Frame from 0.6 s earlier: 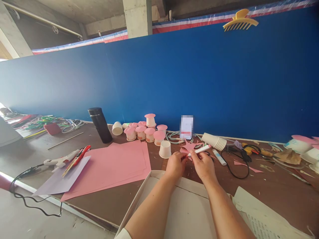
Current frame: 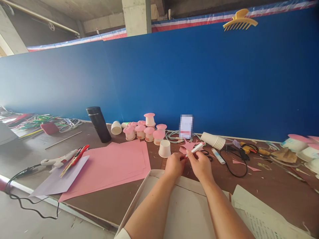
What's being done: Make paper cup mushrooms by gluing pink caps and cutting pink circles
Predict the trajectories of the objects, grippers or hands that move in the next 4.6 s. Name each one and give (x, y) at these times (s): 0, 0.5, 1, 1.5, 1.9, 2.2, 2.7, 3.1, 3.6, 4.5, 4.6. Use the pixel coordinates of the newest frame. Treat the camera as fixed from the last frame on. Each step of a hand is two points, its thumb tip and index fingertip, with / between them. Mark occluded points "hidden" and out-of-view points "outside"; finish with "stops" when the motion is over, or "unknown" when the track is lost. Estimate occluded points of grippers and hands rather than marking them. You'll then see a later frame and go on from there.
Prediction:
white marker with red cap: (195, 149) (193, 148) (205, 155) (199, 159) stops
pink paper mushroom cap: (159, 134) (159, 134) (159, 134) (159, 134) (159, 134) (159, 134) (158, 134) (152, 130) (188, 144) (187, 151) (186, 150)
left hand: (185, 160)/(187, 160) (185, 159)/(188, 160) (187, 159)/(188, 157) (185, 158)/(188, 157) (160, 140)/(162, 137) (154, 137)/(153, 139) (157, 137)/(155, 139) (156, 132)/(153, 136) (180, 145)/(177, 150) (188, 150)/(188, 150) (187, 150)/(188, 151)
right hand: (187, 150)/(187, 156) (185, 150)/(185, 158) (199, 155)/(203, 167) (204, 152)/(207, 151) (194, 153)/(193, 153) (191, 153)/(190, 153) (191, 153)/(190, 154) (190, 153)/(189, 155) (200, 144)/(194, 145) (190, 148)/(190, 150) (189, 148)/(190, 151)

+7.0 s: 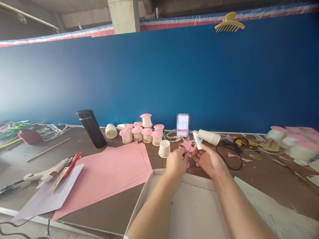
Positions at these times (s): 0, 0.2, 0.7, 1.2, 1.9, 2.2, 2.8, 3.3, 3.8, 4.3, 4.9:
white and blue glue tube: (197, 141) (195, 142) (194, 148) (195, 149) (207, 147) (206, 147) (205, 147) (204, 146) (202, 145) (196, 146) (199, 146)
small clear glue cap: hidden hidden (187, 150) (188, 153) (194, 169) (194, 169) (194, 169) hidden hidden hidden hidden
white paper cup: (164, 149) (164, 149) (164, 149) (164, 149) (164, 149) (164, 149) (168, 151) (182, 156) (184, 157) stops
left hand: (187, 153)/(189, 153) (182, 147)/(182, 143) (189, 150)/(188, 146) (192, 154)/(190, 153) (200, 171)/(199, 164) (171, 143)/(156, 133) (174, 152)/(164, 146) (189, 160)/(180, 151) (190, 163)/(181, 154) stops
right hand: (201, 145)/(199, 143) (199, 146)/(196, 143) (198, 144)/(194, 144) (195, 144)/(192, 148) (211, 140)/(209, 146) (209, 141)/(207, 145) (209, 141)/(206, 146) (209, 139)/(205, 144) (196, 142)/(195, 143) (190, 146)/(191, 146) (193, 147)/(194, 146)

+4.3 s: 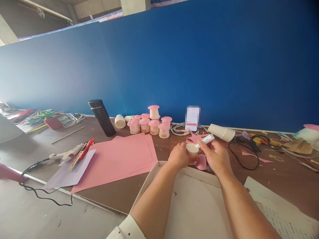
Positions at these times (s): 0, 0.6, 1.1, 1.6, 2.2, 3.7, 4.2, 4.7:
white and blue glue tube: (206, 141) (209, 141) (205, 140) (212, 140) (201, 142) (197, 143) (201, 141) (201, 141)
right hand: (199, 140)/(200, 141) (202, 141)/(203, 141) (199, 141)/(200, 135) (205, 140)/(207, 134) (195, 143)/(194, 137) (192, 143)/(190, 139) (195, 142)/(195, 135) (196, 141)/(197, 135)

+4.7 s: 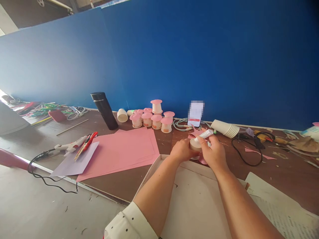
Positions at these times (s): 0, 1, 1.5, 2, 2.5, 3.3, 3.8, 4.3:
white and blue glue tube: (204, 135) (202, 137) (204, 137) (212, 135) (206, 135) (209, 134) (209, 135) (214, 137)
right hand: (199, 136)/(201, 129) (197, 139)/(196, 135) (200, 138)/(198, 134) (206, 136)/(204, 130) (201, 136)/(203, 129) (205, 136)/(206, 127) (203, 135)/(204, 137) (204, 135)/(207, 139)

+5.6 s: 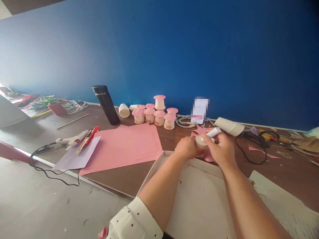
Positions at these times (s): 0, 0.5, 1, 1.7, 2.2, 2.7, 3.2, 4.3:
white and blue glue tube: (213, 133) (209, 133) (222, 135) (224, 140) (222, 140) (223, 139) (224, 140) (225, 120)
white paper cup: (201, 145) (200, 145) (202, 145) (202, 148) (202, 149) (202, 147) (203, 148) (202, 136)
left hand: (205, 152)/(197, 142) (205, 152)/(197, 143) (206, 153)/(197, 143) (205, 154)/(200, 142) (205, 155)/(199, 141) (205, 153)/(198, 142) (206, 152)/(199, 142) (206, 141)/(198, 132)
right hand: (204, 135)/(207, 131) (201, 136)/(202, 133) (214, 132)/(216, 131) (217, 135)/(217, 136) (215, 135)/(215, 137) (215, 136)/(215, 136) (218, 135)/(217, 136) (217, 117)/(218, 117)

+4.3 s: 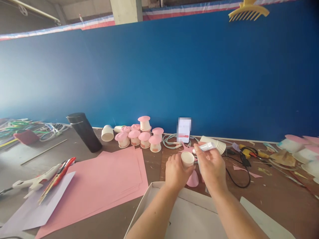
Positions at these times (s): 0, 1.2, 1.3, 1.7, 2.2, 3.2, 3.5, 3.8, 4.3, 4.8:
white and blue glue tube: (204, 147) (187, 154) (186, 155) (191, 152) (193, 150) (186, 152) (197, 149) (191, 150) (189, 152) (186, 151)
left hand: (192, 166)/(183, 156) (187, 163)/(181, 159) (187, 163)/(181, 158) (189, 164)/(180, 158) (190, 165)/(181, 157) (185, 162)/(181, 160) (191, 166)/(181, 159) (190, 166)/(182, 159) (189, 164)/(182, 160) (187, 164)/(182, 161)
right hand: (197, 146)/(198, 143) (183, 154)/(182, 149) (182, 155)/(181, 149) (185, 153)/(185, 147) (187, 152)/(188, 145) (182, 155)/(183, 151) (191, 150)/(195, 144) (186, 152)/(188, 147) (185, 154)/(188, 147) (183, 155)/(185, 146)

